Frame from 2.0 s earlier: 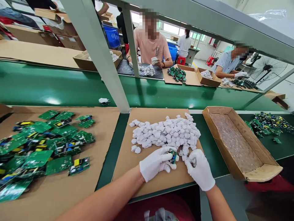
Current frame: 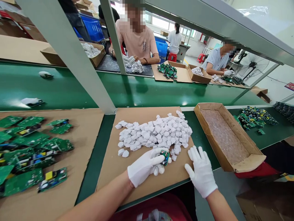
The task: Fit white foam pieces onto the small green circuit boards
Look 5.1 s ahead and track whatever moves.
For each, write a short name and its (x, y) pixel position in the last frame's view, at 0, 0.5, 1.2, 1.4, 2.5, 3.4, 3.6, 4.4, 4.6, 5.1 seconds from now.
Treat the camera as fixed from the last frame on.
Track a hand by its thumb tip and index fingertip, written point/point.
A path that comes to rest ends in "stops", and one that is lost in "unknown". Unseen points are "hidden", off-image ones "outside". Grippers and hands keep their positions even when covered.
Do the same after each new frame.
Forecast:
white foam piece: hidden hidden (168, 155) (169, 157) (165, 159) (161, 159) (164, 160) (164, 158) (164, 157) (162, 158)
left hand: (168, 156)/(169, 155) (165, 155)/(170, 153) (168, 161)/(171, 149) (168, 158)/(173, 151) (166, 156)/(170, 158) (165, 155)/(166, 161) (165, 155)/(171, 157) (167, 159)/(172, 156) (165, 154)/(167, 158) (167, 154)/(171, 156)
right hand: (184, 168)/(186, 152) (190, 156)/(189, 146) (171, 157)/(171, 156) (170, 160)/(168, 153) (167, 156)/(167, 143) (162, 161)/(167, 142) (164, 159)/(164, 143) (167, 156)/(166, 142) (162, 161)/(165, 143) (164, 156)/(162, 145)

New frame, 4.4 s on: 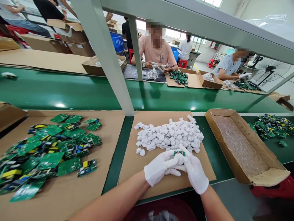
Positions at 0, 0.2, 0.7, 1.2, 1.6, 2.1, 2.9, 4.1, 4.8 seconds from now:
small green circuit board: (179, 154) (179, 155) (178, 155) (178, 157) (179, 152) (145, 134) (92, 106) stops
small green circuit board: (92, 121) (92, 121) (92, 121) (92, 121) (92, 121) (92, 121) hidden (114, 111) (176, 172)
white foam piece: (179, 159) (179, 159) (178, 159) (176, 160) (177, 154) (143, 134) (91, 104) stops
left hand: (182, 160)/(185, 158) (180, 156)/(181, 160) (182, 156)/(184, 158) (181, 158)/(184, 156) (176, 149)/(176, 140) (155, 104)/(153, 103) (108, 128)/(112, 118) (117, 110)/(115, 103) (190, 165)/(190, 162)
right hand: (181, 158)/(179, 145) (176, 162)/(179, 145) (178, 158)/(175, 148) (187, 154)/(183, 143) (191, 162)/(192, 153) (190, 160)/(187, 161) (185, 162)/(185, 156) (190, 155)/(190, 156) (191, 160)/(191, 160)

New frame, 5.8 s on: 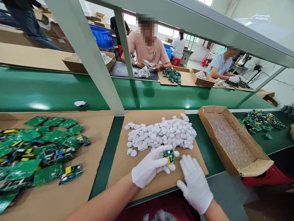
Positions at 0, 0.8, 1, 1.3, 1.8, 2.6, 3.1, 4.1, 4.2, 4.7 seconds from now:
white foam piece: hidden hidden hidden (209, 153) (202, 140) (176, 157) (175, 155) (173, 154) (173, 155) hidden
left hand: (169, 161)/(172, 149) (173, 164)/(176, 153) (173, 163)/(176, 153) (173, 163)/(176, 154) (173, 163)/(176, 155) (173, 161)/(174, 150) (169, 153)/(173, 152) (174, 158)/(175, 154) (174, 158)/(176, 154) (173, 158)/(174, 155)
right hand: (183, 180)/(181, 161) (185, 176)/(189, 156) (188, 170)/(186, 156) (206, 154)/(204, 147) (202, 137)/(201, 136) (180, 160)/(181, 155) (179, 160)/(180, 154) (175, 158)/(173, 155) (175, 159)/(172, 154) (172, 158)/(168, 154)

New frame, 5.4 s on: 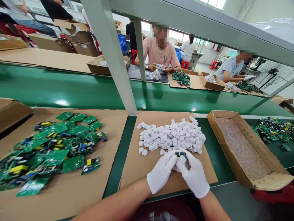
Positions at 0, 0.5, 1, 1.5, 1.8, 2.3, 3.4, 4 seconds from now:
left hand: (179, 155)/(185, 154) (185, 168)/(188, 157) (184, 158)/(186, 159) (178, 154)/(183, 153) (178, 157)/(178, 155) (184, 158)/(188, 160) (183, 155)/(186, 159) (181, 155)/(187, 153)
right hand: (178, 159)/(176, 148) (179, 156)/(177, 150) (180, 156)/(175, 149) (182, 157)/(179, 146) (178, 157)/(174, 150) (182, 157)/(175, 153) (182, 154)/(173, 154) (181, 156)/(176, 153)

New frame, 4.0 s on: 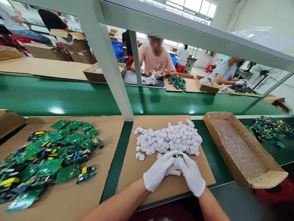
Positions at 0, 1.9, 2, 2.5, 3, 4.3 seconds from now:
small green circuit board: (178, 157) (136, 111) stops
small green circuit board: (86, 174) (86, 174) (89, 171) (155, 162) (176, 164) (177, 166)
white foam piece: (178, 161) (135, 109) stops
white foam piece: hidden hidden hidden (190, 155) (194, 148) hidden
left hand: (177, 157)/(184, 155) (85, 179)/(90, 163) (82, 183)/(89, 165) (161, 172)/(159, 164) (183, 176)/(179, 167) (184, 176)/(184, 161)

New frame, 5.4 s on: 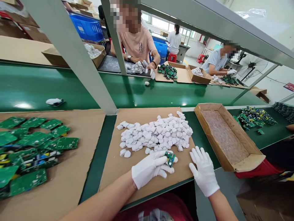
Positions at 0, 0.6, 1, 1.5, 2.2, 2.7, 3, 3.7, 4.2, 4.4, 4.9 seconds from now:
small green circuit board: (170, 158) (169, 157) (168, 154) (167, 155) (163, 155) (164, 151) (165, 154) (166, 158) (169, 156) (167, 155) (166, 154)
white foam piece: hidden (201, 155) (172, 159) (172, 155) (167, 154) (165, 157) (166, 156) (168, 157) (170, 158) (168, 159) hidden
left hand: (170, 158)/(173, 157) (170, 158)/(174, 155) (169, 157)/(173, 153) (170, 159)/(172, 147) (172, 160)/(170, 156) (167, 153)/(169, 158) (167, 154)/(172, 157) (166, 158)/(172, 153) (169, 159)/(175, 155) (171, 158)/(175, 157) (171, 159)/(175, 152)
right hand: (190, 164)/(190, 152) (198, 156)/(198, 148) (175, 165)/(173, 156) (173, 159)/(173, 155) (168, 157)/(164, 153) (166, 159)/(164, 152) (166, 157)/(167, 143) (167, 156)/(166, 145) (170, 155)/(166, 145) (169, 155)/(163, 148) (169, 153)/(165, 145)

